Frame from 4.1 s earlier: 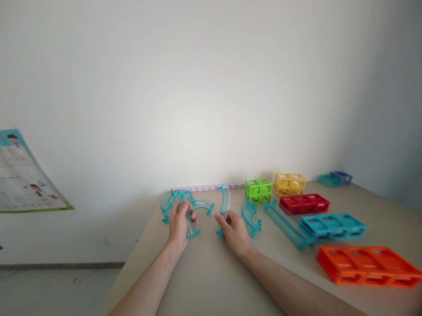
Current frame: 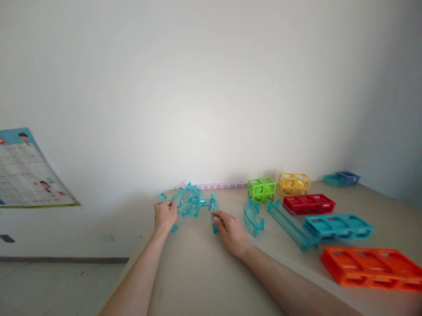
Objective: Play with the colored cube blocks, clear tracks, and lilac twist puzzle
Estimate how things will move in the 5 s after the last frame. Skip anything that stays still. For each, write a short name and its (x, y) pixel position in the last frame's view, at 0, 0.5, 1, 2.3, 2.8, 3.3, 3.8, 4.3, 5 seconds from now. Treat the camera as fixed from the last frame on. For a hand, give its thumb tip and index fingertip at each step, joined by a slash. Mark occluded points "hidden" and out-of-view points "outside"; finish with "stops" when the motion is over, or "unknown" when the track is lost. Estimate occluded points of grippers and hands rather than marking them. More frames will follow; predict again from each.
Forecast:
clear blue straight track: (169, 215) (172, 213) (173, 211) (174, 212) (164, 207) (201, 239) (198, 221) (201, 234) (204, 238)
clear blue straight track: (179, 197) (174, 191) (174, 186) (181, 183) (143, 181) (226, 211) (216, 213) (209, 227) (210, 229)
left hand: (174, 202)/(177, 208) (167, 199)/(172, 202) (171, 201)/(171, 199) (176, 197)/(176, 201) (163, 199)/(163, 194) (214, 217)/(216, 218) (199, 204)/(200, 191) (199, 202)/(202, 200) (200, 205)/(201, 203)
right hand: (215, 218)/(210, 214) (216, 218)/(210, 215) (216, 217)/(210, 216) (214, 239)/(207, 238) (204, 232)/(201, 227) (219, 216)/(220, 213) (217, 219)/(214, 214) (208, 230)/(207, 216) (210, 229)/(208, 223)

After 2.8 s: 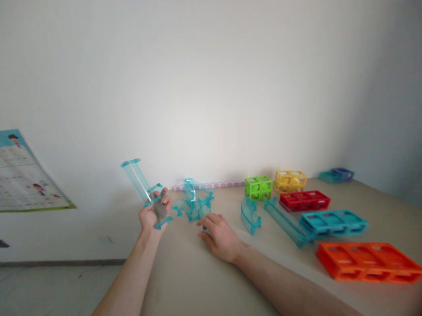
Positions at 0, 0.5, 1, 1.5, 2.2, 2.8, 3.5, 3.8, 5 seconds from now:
clear blue straight track: (160, 208) (198, 239) (195, 221) (198, 234) (200, 237) (247, 264) (260, 259) (274, 258) hidden
clear blue straight track: (138, 182) (223, 210) (213, 212) (206, 226) (207, 228) (247, 249) (256, 245) (270, 244) hidden
left hand: (159, 199)/(160, 195) (211, 216)/(214, 217) (196, 204)/(197, 191) (196, 202)/(199, 199) (196, 204)/(198, 202) (225, 250)/(228, 240) (242, 270)/(244, 256) (240, 262)/(245, 238) (207, 223)/(209, 219)
right hand: (202, 231)/(198, 226) (216, 215)/(217, 212) (214, 218)/(211, 213) (206, 229)/(204, 216) (207, 228)/(205, 222) outside/(163, 309) (178, 295)/(180, 293) (212, 225)/(223, 207) (214, 241)/(203, 214)

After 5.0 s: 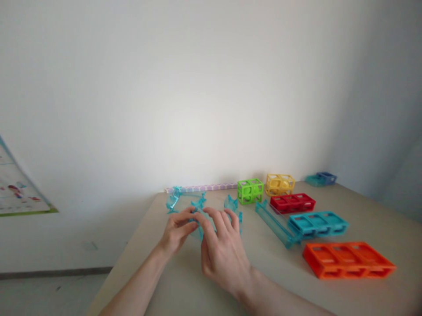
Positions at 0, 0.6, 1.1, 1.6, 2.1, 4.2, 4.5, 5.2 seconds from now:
clear blue curved track: (173, 200) (173, 200) (173, 200) (175, 219) (170, 222) hidden (175, 229) (184, 216)
clear blue curved track: hidden hidden hidden (172, 200) (172, 200) (170, 205) (172, 207) (167, 207)
right hand: (205, 244)/(195, 217) (202, 257)/(191, 236) (201, 251)/(192, 239) (203, 243)/(204, 226) (196, 241)/(196, 235) unknown

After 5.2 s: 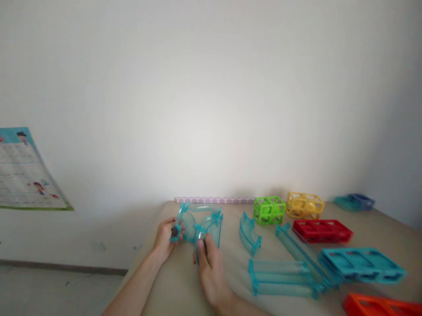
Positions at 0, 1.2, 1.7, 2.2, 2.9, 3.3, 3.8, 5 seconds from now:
clear blue curved track: (200, 241) (194, 259) (190, 258) (174, 280) (189, 256) (171, 237) hidden (189, 240)
clear blue curved track: (179, 223) hidden (176, 258) (170, 252) (179, 252) (165, 237) hidden (182, 243)
right hand: (201, 240)/(196, 251) (195, 249)/(193, 251) (194, 258)/(197, 230) (196, 262)/(188, 256) (200, 248)/(195, 261) (194, 258)/(193, 240) (204, 261)/(191, 253) (190, 257)/(188, 237)

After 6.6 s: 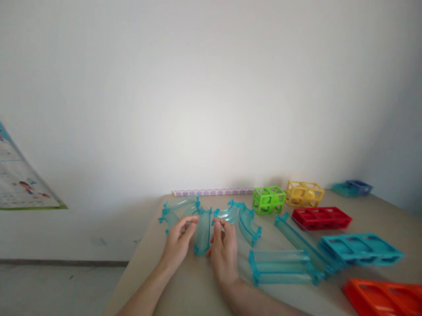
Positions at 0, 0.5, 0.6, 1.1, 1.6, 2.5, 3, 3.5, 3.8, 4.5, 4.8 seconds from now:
clear blue wavy track: (204, 231) (201, 230) (202, 229) (194, 223) (197, 219) (188, 233) (187, 240) (191, 225) (197, 227) (190, 222) (188, 229)
clear blue wavy track: (181, 207) (181, 207) (181, 207) (181, 207) (181, 207) (179, 209) (169, 201) (163, 199) (159, 202) (160, 201) (165, 203)
left hand: (196, 224)/(199, 219) (203, 237)/(209, 230) (201, 238)/(207, 229) (190, 230)/(199, 217) (188, 224)/(192, 217) (169, 213)/(169, 212) (161, 209)/(160, 211) (156, 210)/(156, 210) (151, 211)/(150, 211) stops
right hand: (218, 223)/(214, 220) (220, 232)/(216, 223) (217, 236)/(212, 228) (205, 241)/(201, 235) (204, 238)/(206, 227) (203, 244)/(190, 238) (204, 250)/(189, 245) (206, 240)/(195, 230) (207, 238)/(199, 228) (205, 237)/(196, 226) (202, 237)/(193, 230)

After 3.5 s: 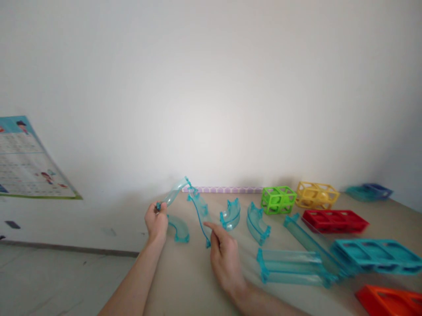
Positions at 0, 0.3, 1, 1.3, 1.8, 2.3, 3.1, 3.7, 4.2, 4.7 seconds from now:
clear blue wavy track: (201, 219) (206, 222) (201, 216) (198, 223) (197, 229) (199, 223) (213, 205) (211, 207) (212, 213) (201, 229)
clear blue wavy track: (173, 193) (170, 196) (171, 195) (175, 197) (166, 188) (171, 190) (184, 199) (197, 207) (200, 215) (189, 237)
left hand: (165, 204)/(164, 205) (160, 205)/(159, 205) (159, 204)/(157, 205) (162, 204)/(160, 205) (162, 203)/(161, 204) (166, 205)/(165, 205) (188, 211)/(188, 213) (200, 230)/(197, 233) (196, 215)/(194, 224) (187, 206)/(191, 206)
right hand: (214, 235)/(203, 225) (214, 234)/(206, 224) (213, 232)/(204, 221) (210, 232)/(201, 225) (209, 237)/(198, 235) (210, 233)/(201, 232) (213, 227)/(211, 223) (212, 227)/(210, 224) (209, 229)/(207, 228) (200, 239)/(202, 235)

